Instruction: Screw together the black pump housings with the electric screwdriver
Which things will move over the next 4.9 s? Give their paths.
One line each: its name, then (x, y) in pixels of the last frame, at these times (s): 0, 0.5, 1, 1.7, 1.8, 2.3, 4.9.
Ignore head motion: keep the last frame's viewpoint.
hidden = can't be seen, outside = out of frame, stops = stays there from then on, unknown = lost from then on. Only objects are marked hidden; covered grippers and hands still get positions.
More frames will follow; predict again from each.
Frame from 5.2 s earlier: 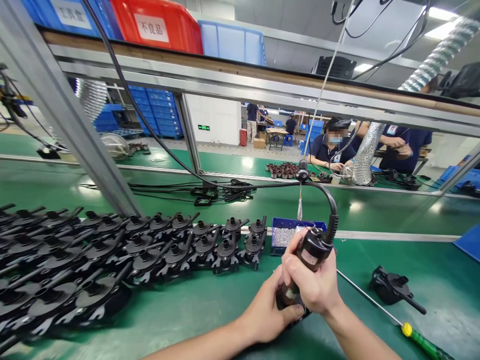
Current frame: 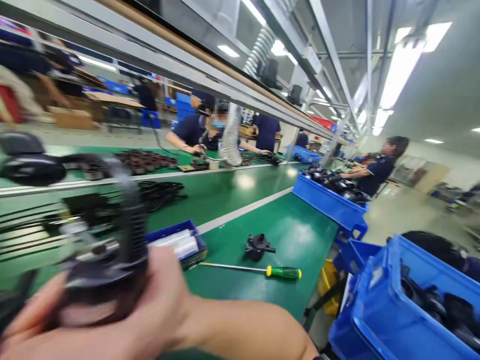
black electric screwdriver: hidden hidden (108, 305) (80, 322) (74, 326) (88, 320) (146, 261)

